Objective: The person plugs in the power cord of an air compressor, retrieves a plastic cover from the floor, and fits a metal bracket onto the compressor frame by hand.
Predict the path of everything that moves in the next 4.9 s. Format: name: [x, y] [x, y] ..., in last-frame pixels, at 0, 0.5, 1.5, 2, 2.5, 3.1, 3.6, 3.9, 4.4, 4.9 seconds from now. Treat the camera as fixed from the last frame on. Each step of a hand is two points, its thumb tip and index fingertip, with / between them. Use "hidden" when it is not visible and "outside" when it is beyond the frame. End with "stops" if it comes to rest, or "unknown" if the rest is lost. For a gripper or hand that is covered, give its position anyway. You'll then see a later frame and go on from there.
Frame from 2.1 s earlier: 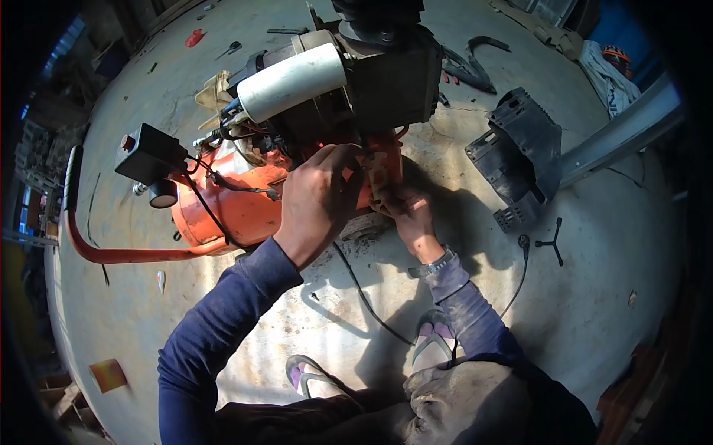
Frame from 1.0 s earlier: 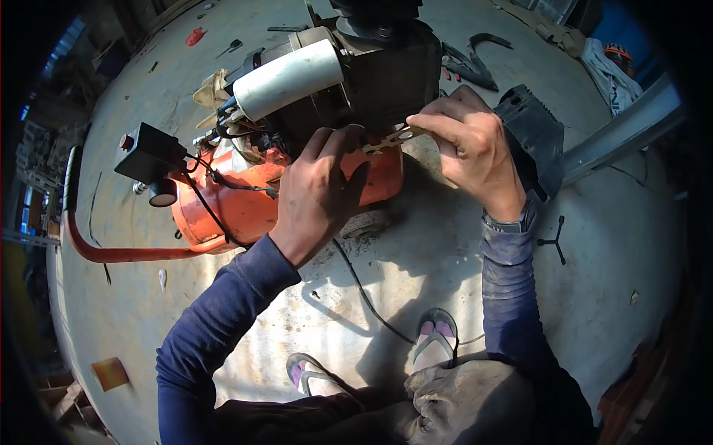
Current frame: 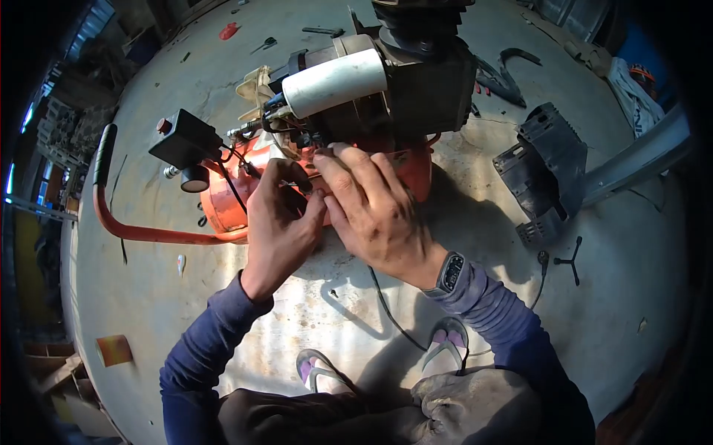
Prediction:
flat metal multi-size wrench: [416, 158] [409, 176] [409, 176] [428, 131] hidden hidden hidden [246, 307] stops
left hand: [319, 199]/[316, 180] [347, 237]/[339, 208] [324, 215]/[341, 212] [312, 213]/[330, 211] [329, 198]/[344, 193] [294, 213]/[311, 216] [281, 202]/[269, 186] [287, 150]/[262, 138] [277, 153]/[252, 125] [337, 109]/[323, 58]
right hand: [343, 192]/[331, 147] [401, 208]/[405, 193] [373, 224]/[383, 194] [419, 165]/[431, 122] [382, 205]/[391, 190] [400, 151]/[398, 171] [398, 155]/[395, 172] [402, 154]/[392, 167] stops

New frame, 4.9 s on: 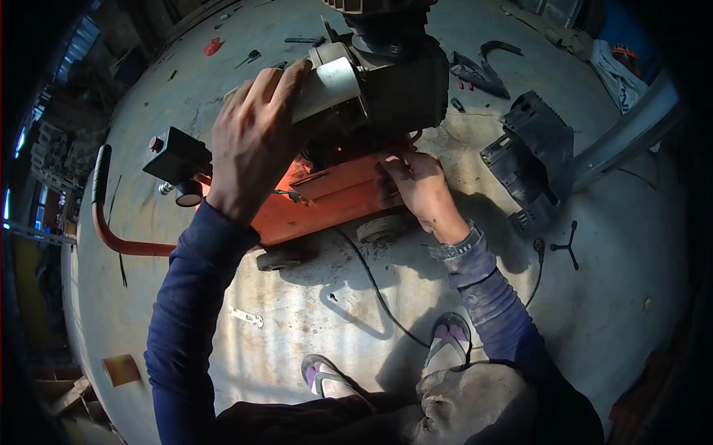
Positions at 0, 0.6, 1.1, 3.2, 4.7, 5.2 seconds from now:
left hand: [317, 115]/[299, 68] [323, 102]/[307, 69] [313, 110]/[308, 79] outside [56, 128]/[59, 132] outside
right hand: [384, 157]/[379, 165] [386, 154]/[388, 161] [384, 212]/[393, 211] [578, 371]/[574, 357] unknown

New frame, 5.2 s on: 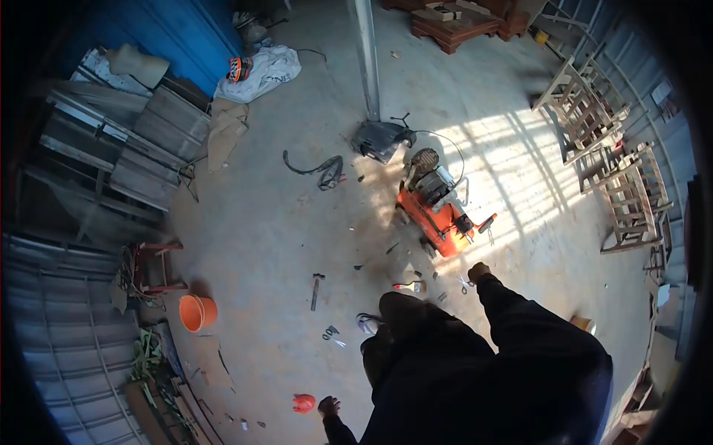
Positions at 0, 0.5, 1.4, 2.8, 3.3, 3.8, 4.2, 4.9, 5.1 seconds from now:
left hand: [329, 394]/[331, 394] [268, 263]/[267, 265] [352, 152]/[353, 152] [409, 156]/[416, 159] [410, 150]/[416, 155] [411, 156]/[414, 161] [405, 161]/[408, 160] [423, 171]/[423, 168] [423, 169]/[423, 166]
right hand: [469, 271]/[472, 272] [411, 316]/[408, 322] [331, 283]/[327, 284] [416, 257]/[416, 257] [392, 268]/[394, 271] [423, 269]/[425, 273] [470, 264]/[471, 264] [489, 237]/[493, 236] [489, 244]/[491, 243]

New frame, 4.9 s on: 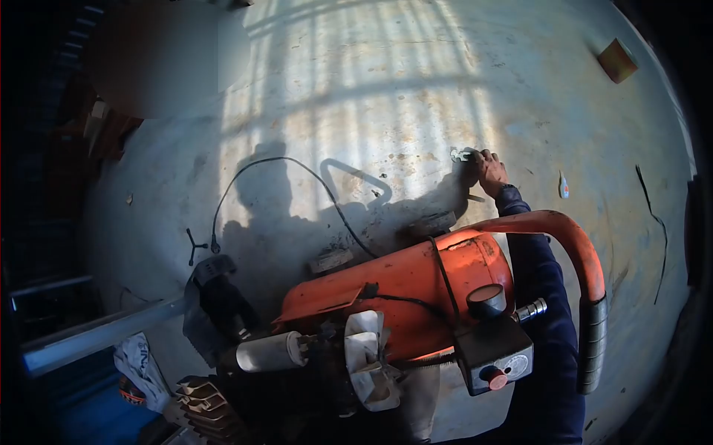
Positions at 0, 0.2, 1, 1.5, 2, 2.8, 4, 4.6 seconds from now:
flat metal multi-size wrench: [465, 155] [474, 160] [551, 375] [330, 436] [321, 421] outside [320, 434] [277, 431]
left hand: [270, 319]/[263, 306] [266, 313]/[261, 300] [251, 354]/[254, 337] [234, 396]/[237, 382] [237, 386]/[242, 372] [238, 382]/[242, 366] [337, 397]/[339, 386] [277, 415]/[297, 412]
right hand: [480, 166]/[478, 154] [491, 171]/[490, 163] [549, 335]/[544, 337] [347, 411]/[348, 405] [341, 391]/[340, 384] [327, 435]/[335, 436] [323, 419]/[327, 409] [278, 434]/[277, 428]

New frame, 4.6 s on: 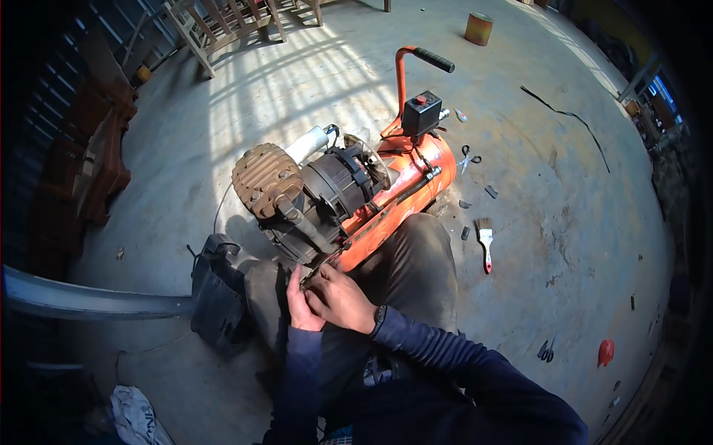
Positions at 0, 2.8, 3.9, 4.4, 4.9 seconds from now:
flat metal multi-size wrench: [313, 275] [315, 298] [367, 291] hidden hidden
left hand: [310, 266]/[328, 256] [306, 304]/[315, 309] [259, 214]/[279, 203] [258, 210]/[273, 200] [258, 212]/[272, 203]
right hand: [315, 295]/[312, 284] [349, 243]/[349, 250] stops

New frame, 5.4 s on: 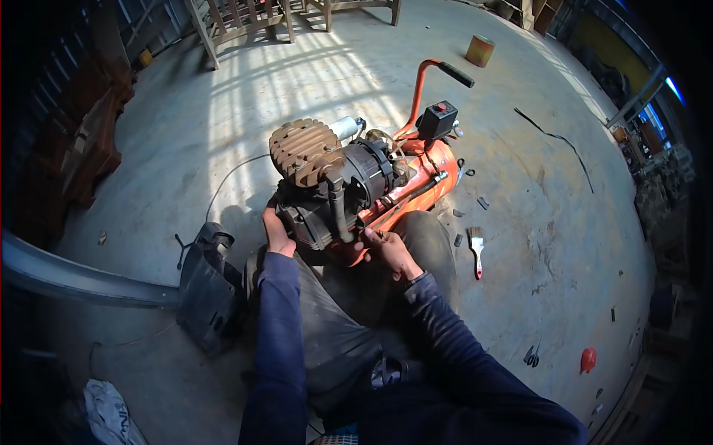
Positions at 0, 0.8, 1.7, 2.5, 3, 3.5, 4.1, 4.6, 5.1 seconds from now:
right hand: [366, 231]/[366, 239] [366, 226]/[366, 229] [367, 227]/[366, 229] [366, 232]/[365, 235] [366, 234]/[365, 236] [365, 232]/[369, 227] [371, 229]/[370, 233] [365, 230]/[369, 230] [348, 261]/[365, 256]

